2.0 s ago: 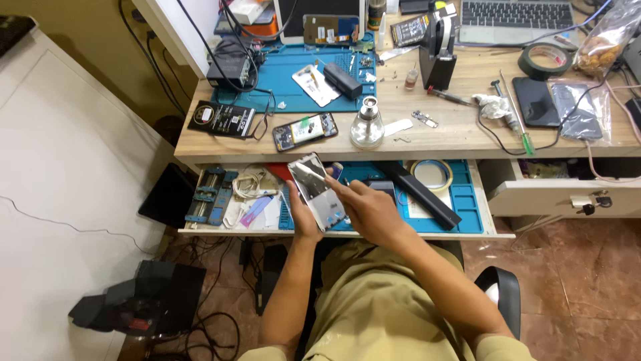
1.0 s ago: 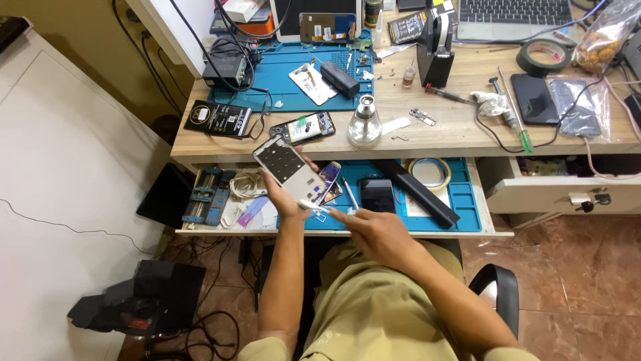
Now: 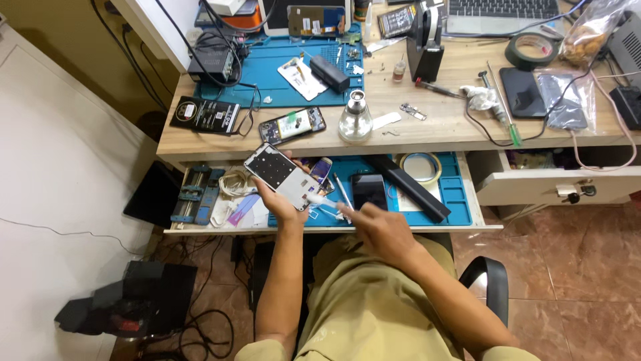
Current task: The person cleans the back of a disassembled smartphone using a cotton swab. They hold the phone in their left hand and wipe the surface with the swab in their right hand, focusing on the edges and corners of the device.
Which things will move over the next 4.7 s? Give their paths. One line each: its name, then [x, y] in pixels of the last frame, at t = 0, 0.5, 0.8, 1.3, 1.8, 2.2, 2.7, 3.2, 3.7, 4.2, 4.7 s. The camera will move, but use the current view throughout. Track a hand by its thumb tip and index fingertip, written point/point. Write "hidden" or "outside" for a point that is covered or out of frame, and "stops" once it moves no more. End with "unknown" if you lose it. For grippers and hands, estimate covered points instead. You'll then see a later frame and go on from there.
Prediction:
disassembled smartphone frame: [282, 178] [282, 181] [285, 184] [296, 186] [306, 192] [313, 193] [322, 195] [294, 186] [293, 189] [304, 189] [313, 189]
green and white toothbrush: [344, 210] [343, 214] [347, 202] [331, 207] [334, 204] [343, 190] [343, 186] [382, 171] [387, 179] [392, 187] [392, 187]
left hand: [252, 177]/[286, 154] [252, 182]/[286, 157] [253, 186]/[287, 160] [267, 187]/[304, 162] [287, 187]/[305, 168] [290, 185]/[308, 167] [297, 184]/[315, 169] [265, 181]/[301, 163] [262, 186]/[299, 165] [273, 184]/[307, 165] [281, 190]/[313, 166]
right hand: [360, 222]/[338, 207] [358, 225]/[339, 210] [363, 217]/[344, 201] [350, 215]/[325, 202] [347, 214]/[327, 198] [355, 201]/[339, 185] [350, 198]/[333, 182] [389, 183]/[379, 164] [398, 191]/[387, 177] [370, 202]/[370, 186] [334, 218]/[340, 188]

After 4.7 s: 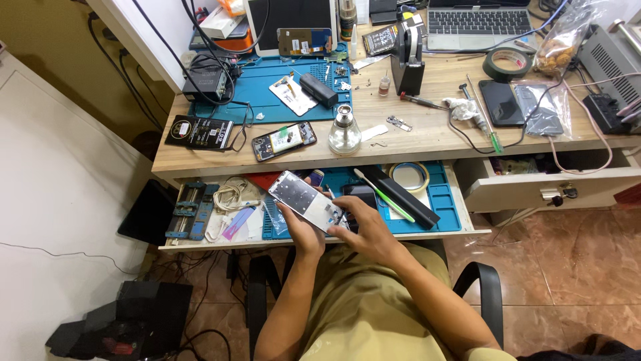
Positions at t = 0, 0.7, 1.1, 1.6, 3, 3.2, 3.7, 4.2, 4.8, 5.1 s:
disassembled smartphone frame: [306, 202] [312, 202] [316, 202] [317, 201] [331, 189] [316, 191] [302, 184] [302, 183] [302, 202] [310, 204]
left hand: [275, 204]/[306, 180] [284, 199]/[313, 182] [289, 197]/[318, 183] [291, 196]/[320, 184] [234, 203]/[259, 175] [278, 185]/[285, 183] [258, 191]/[277, 210] [262, 193]/[293, 193] [274, 199]/[307, 182] [282, 198]/[311, 182]
right hand: [327, 229]/[332, 199] [328, 231]/[333, 206] [329, 237]/[335, 212] [329, 236]/[334, 213] [363, 207]/[336, 206] [338, 215]/[329, 213] [319, 213]/[324, 185] [316, 210]/[325, 181] [316, 239]/[325, 201] [315, 225]/[322, 191]

